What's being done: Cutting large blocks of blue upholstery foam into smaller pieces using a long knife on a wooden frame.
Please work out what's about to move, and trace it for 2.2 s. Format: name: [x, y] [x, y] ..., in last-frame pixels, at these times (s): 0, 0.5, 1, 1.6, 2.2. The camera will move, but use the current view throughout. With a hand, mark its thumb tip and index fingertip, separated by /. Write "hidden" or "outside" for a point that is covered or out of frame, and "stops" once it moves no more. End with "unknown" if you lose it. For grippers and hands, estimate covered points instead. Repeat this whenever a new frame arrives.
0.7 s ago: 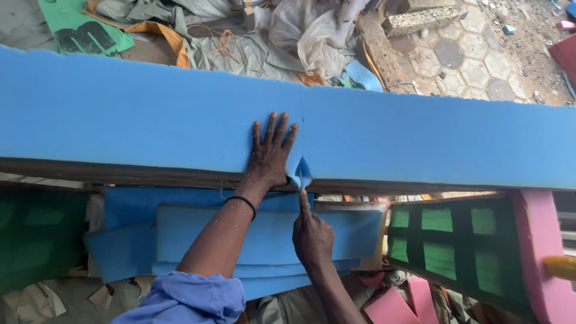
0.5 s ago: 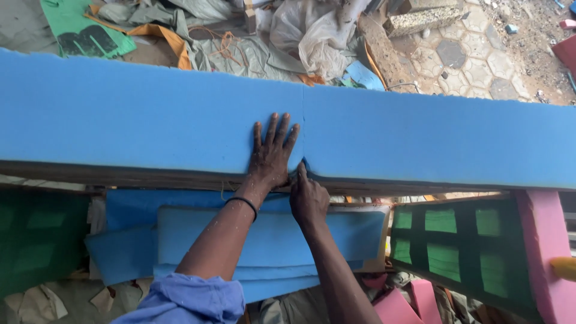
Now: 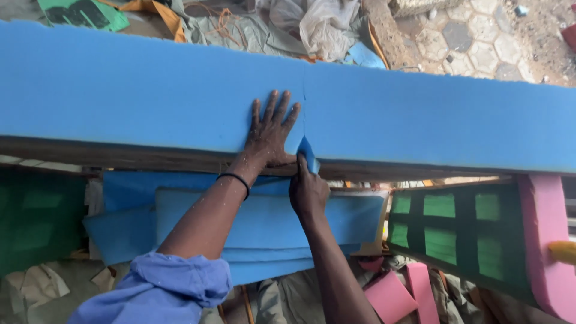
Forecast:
long thin knife: [310, 216] [312, 241] [417, 146] [574, 221] outside
blue foam slab: [441, 120] [441, 120] [462, 131] [497, 185] outside
left hand: [300, 161]/[298, 107] [306, 160]/[302, 109] [289, 159]/[301, 107] [302, 158]/[301, 104] [237, 295]/[250, 279]
right hand: [299, 183]/[301, 159] [321, 295]/[326, 274] [366, 134]/[372, 165] [429, 229]/[465, 219] outside

